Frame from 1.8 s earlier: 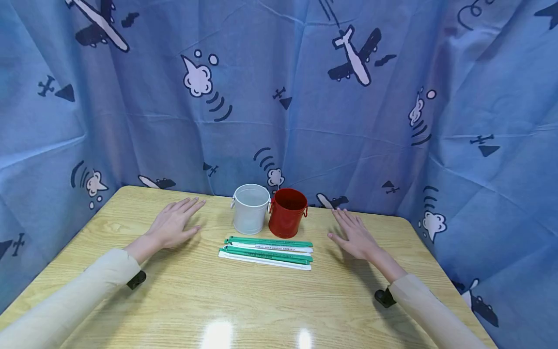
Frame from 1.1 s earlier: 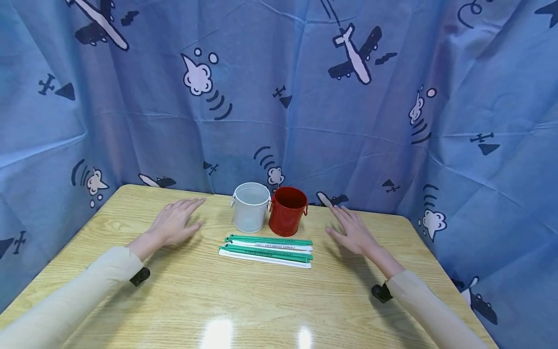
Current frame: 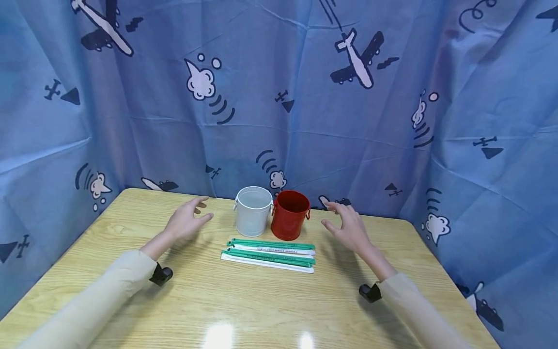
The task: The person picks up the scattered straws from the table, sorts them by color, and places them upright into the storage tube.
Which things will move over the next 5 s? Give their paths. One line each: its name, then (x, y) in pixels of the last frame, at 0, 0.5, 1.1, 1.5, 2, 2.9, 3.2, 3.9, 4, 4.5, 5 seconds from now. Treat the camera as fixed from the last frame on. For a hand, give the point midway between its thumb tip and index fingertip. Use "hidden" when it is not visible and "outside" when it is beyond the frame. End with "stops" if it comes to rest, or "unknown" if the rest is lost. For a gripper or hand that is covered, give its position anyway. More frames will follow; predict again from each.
left hand: (220, 205) (228, 205) (237, 205) (241, 205) (247, 206) (252, 206) (253, 206) stops
right hand: (332, 212) (327, 214) (313, 220) (307, 224) (297, 234) (286, 249) (285, 251) (284, 254) stops

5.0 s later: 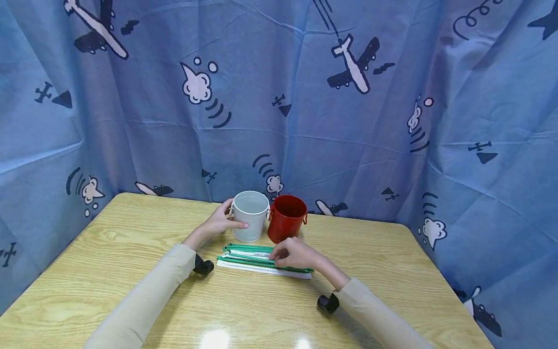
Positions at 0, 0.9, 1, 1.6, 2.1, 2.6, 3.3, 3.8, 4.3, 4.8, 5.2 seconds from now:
green wrapped straw: (269, 262) (276, 248) (276, 247) (271, 231) (270, 212) (272, 190) (265, 176) (261, 168) (253, 177) (251, 184) (247, 188)
right hand: (282, 261) (289, 250) (288, 249) (285, 235) (284, 217) (284, 196) (278, 184) (273, 177) (265, 182) (262, 188) (259, 192)

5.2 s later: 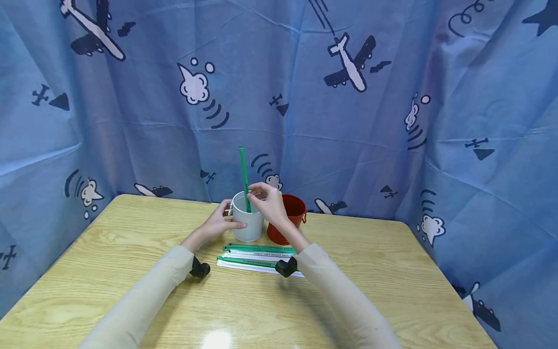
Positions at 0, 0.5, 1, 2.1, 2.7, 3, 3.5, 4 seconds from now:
right hand: (258, 191) (256, 193) (255, 195) (256, 206) (265, 221) (268, 231) (271, 248) (271, 262)

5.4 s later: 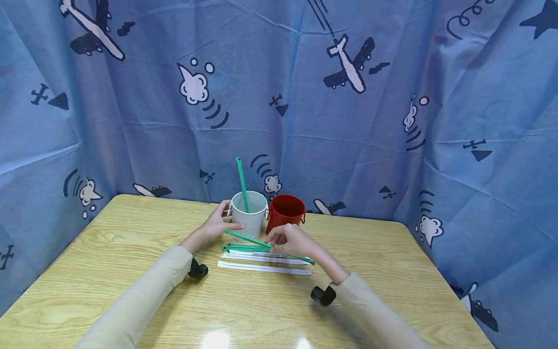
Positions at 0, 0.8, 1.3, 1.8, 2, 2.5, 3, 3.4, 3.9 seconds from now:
green wrapped straw: (269, 246) (264, 209) (259, 187) (255, 169) (253, 164) (254, 177) (250, 186) (249, 189) (251, 192)
right hand: (278, 247) (274, 210) (270, 188) (266, 172) (264, 169) (264, 179) (262, 187) stops

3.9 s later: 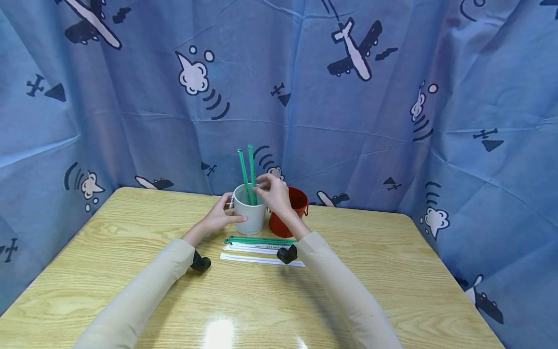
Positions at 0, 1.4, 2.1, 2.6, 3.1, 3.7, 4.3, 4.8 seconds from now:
right hand: (265, 184) (273, 201) (273, 229) (272, 239) (274, 242) (273, 244) (273, 245) (275, 240)

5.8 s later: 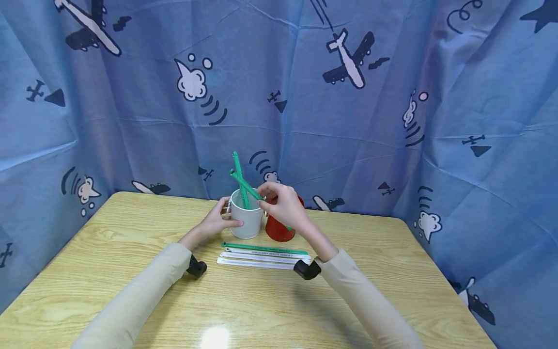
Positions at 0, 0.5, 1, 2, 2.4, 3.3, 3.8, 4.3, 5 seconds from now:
green wrapped straw: (261, 200) (258, 177) (251, 175) (242, 189) (240, 194) stops
right hand: (267, 199) (265, 175) (256, 170) (249, 185) (248, 191) (256, 195) (264, 212) (270, 233) (273, 248)

